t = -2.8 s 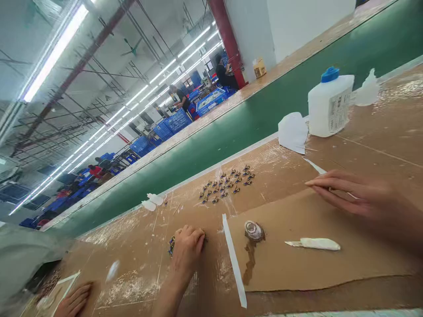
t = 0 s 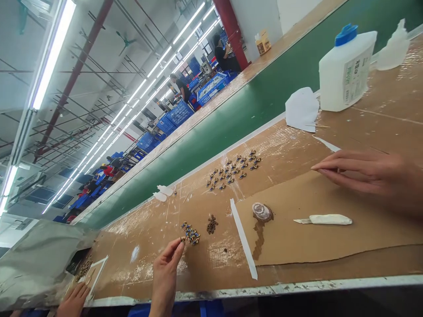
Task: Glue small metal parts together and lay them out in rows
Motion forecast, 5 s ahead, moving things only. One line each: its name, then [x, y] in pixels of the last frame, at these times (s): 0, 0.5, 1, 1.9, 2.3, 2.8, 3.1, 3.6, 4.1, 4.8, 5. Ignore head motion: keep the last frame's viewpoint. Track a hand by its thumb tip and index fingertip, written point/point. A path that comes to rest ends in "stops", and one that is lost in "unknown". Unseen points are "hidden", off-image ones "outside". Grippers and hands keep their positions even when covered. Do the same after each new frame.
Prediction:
small blue and gold metal part: [183, 239] [220, 231] [252, 205] [259, 203] [259, 205] [259, 204] [227, 221] [222, 253] [222, 251] stops
left hand: [165, 247]/[167, 243] [217, 237]/[209, 228] [254, 210]/[249, 207] [260, 207]/[257, 206] [259, 207]/[257, 206] [260, 205]/[257, 206] [227, 222]/[218, 220] [219, 250]/[215, 253] [221, 248]/[216, 251] [225, 248]/[217, 252] [226, 247]/[217, 251]
right hand: [333, 174]/[319, 172] [335, 171]/[318, 172] [336, 172]/[322, 177] [339, 171]/[325, 175] [340, 171]/[326, 173] [340, 171]/[326, 172] [346, 174]/[331, 172] [343, 187]/[327, 182] [340, 187]/[325, 184] [340, 183]/[330, 186] [340, 184]/[332, 186]

